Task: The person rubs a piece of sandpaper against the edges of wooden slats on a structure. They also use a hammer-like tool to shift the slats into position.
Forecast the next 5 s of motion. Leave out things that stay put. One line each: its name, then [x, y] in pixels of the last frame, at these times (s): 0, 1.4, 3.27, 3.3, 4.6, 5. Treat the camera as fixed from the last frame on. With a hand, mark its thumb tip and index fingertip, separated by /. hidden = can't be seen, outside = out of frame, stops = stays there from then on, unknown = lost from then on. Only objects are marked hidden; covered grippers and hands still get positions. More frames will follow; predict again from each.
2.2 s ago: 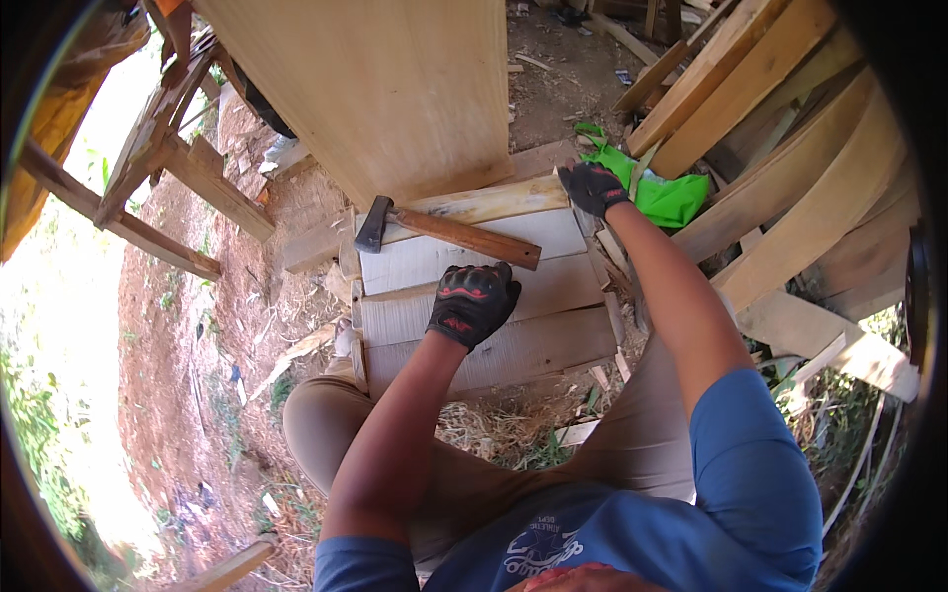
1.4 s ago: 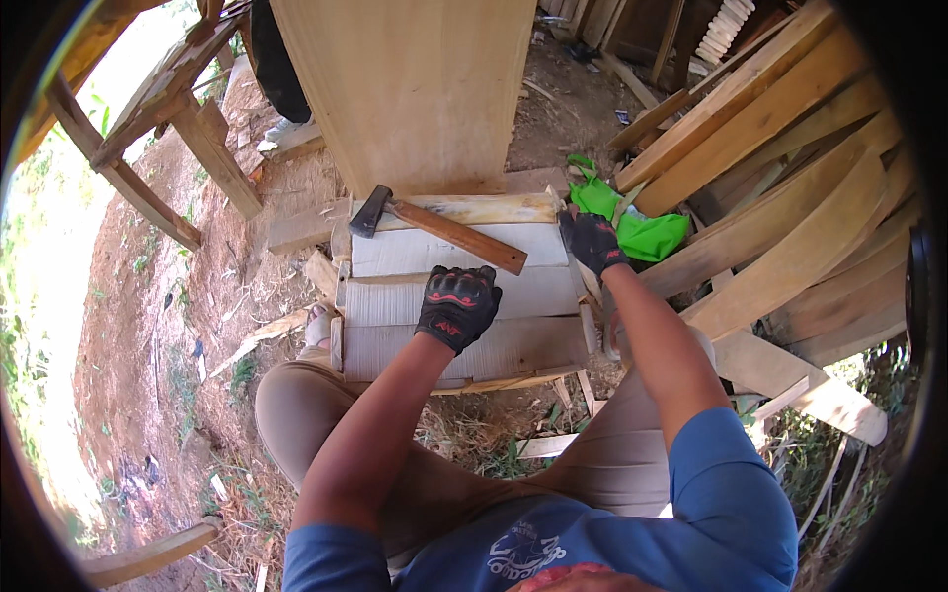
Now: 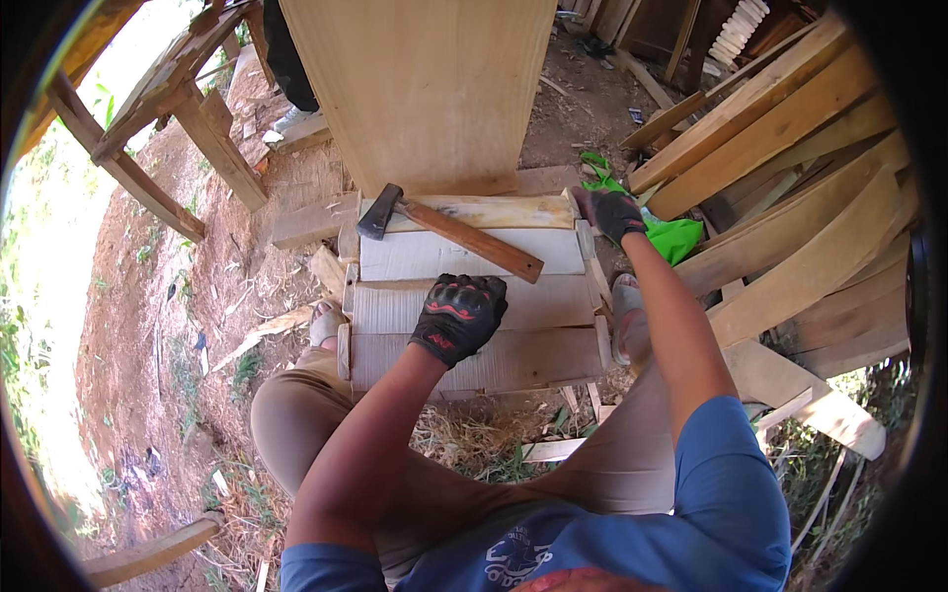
small piece of sandpaper: [582, 201] [568, 188] [584, 225] [587, 224] [577, 235] [568, 227]
right hand: [599, 200]/[600, 201] [576, 175]/[572, 188] [581, 218]/[586, 213] [580, 224]/[585, 218] [577, 229]/[574, 230] [569, 223]/[569, 233]

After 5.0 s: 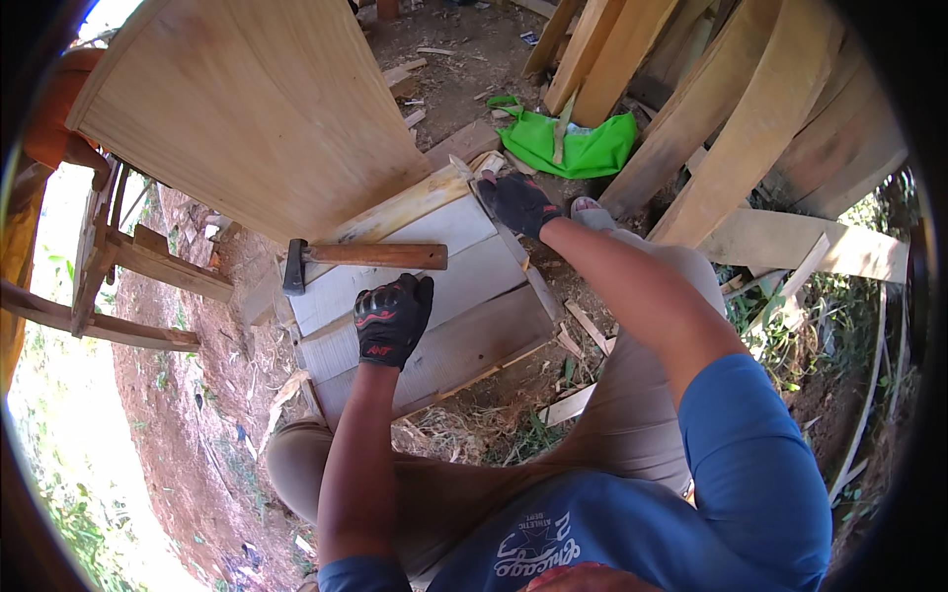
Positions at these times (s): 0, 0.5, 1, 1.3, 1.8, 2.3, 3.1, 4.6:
small piece of sandpaper: [484, 186] [484, 167] [526, 161] [498, 183] [492, 179] [492, 174] hidden hidden
left hand: [426, 285]/[412, 294] [433, 282]/[419, 294] [435, 278]/[423, 286] [436, 282]/[426, 291] [435, 282]/[426, 289] [439, 281]/[427, 285] [439, 276]/[428, 286] [427, 246]/[424, 229]
right hand: [480, 183]/[491, 190] [480, 163]/[491, 164] [514, 161]/[536, 175] [493, 195]/[508, 190] [486, 183]/[509, 185] [496, 180]/[499, 173] [500, 163]/[501, 158] [532, 125]/[530, 126]

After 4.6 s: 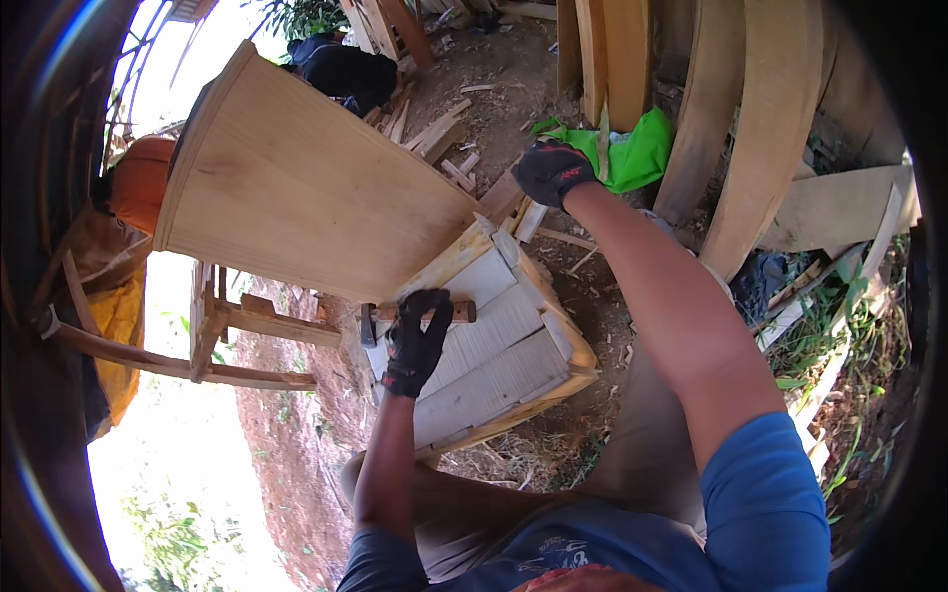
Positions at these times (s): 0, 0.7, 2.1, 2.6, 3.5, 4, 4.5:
small piece of sandpaper: hidden hidden hidden [560, 207] [484, 196] [486, 200] [489, 204]
left hand: [448, 308]/[443, 295] [484, 230]/[492, 227] [457, 263]/[448, 250] [514, 349]/[491, 322] [545, 384]/[531, 351] stops
right hand: [526, 171]/[531, 170] [578, 155]/[575, 156] [586, 159]/[586, 161] [549, 205]/[566, 200] [476, 207]/[488, 196] [494, 210]/[501, 197] [482, 210]/[492, 200]

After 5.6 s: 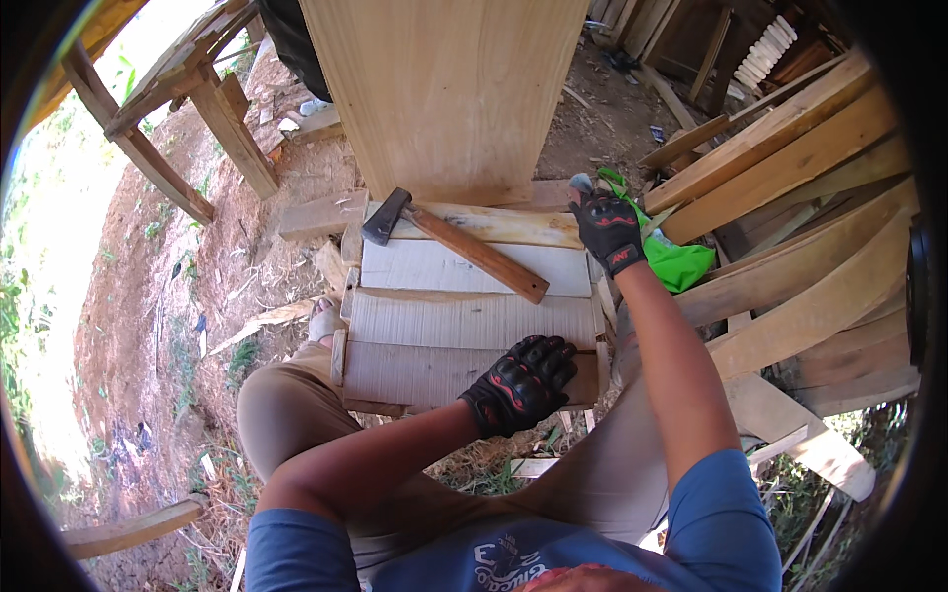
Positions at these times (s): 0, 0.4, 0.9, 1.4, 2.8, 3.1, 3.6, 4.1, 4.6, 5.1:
small piece of sandpaper: [581, 184] [571, 207] [579, 212] [572, 212] [597, 224] [599, 226] [594, 237] [590, 248] [585, 258] hidden
left hand: [560, 398]/[571, 366] [561, 399]/[571, 366] [557, 402]/[570, 370] [564, 424]/[590, 399] [560, 426]/[587, 399] [560, 426]/[587, 398] [555, 422]/[587, 399] [555, 421]/[585, 399] [554, 421]/[583, 401] [563, 419]/[584, 399]
right hand: [574, 207]/[584, 205] [572, 215]/[581, 216] [575, 225]/[583, 230] [569, 219]/[576, 223] [603, 228]/[609, 234] [601, 226]/[606, 234] [571, 225]/[576, 231] [570, 220]/[571, 220] [596, 259]/[600, 267] [596, 289]/[598, 284]

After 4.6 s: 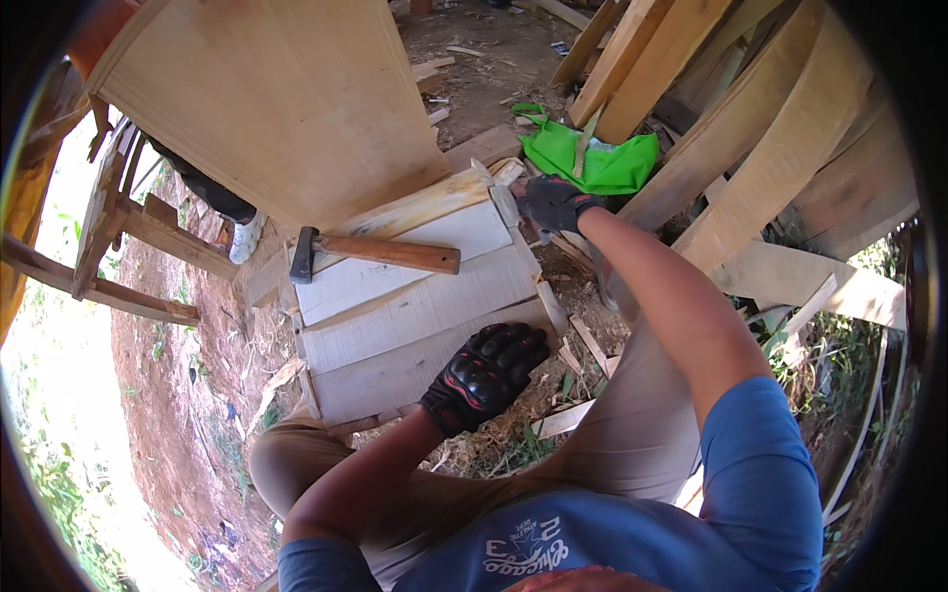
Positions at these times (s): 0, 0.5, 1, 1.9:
small piece of sandpaper: [505, 204] hidden hidden [518, 183]
left hand: [524, 381]/[541, 352] [531, 376]/[542, 348] [533, 373]/[543, 347] [519, 348]/[521, 315]
right hand: [515, 200]/[526, 206] [524, 230]/[527, 224] [523, 228]/[524, 223] [529, 192]/[532, 191]

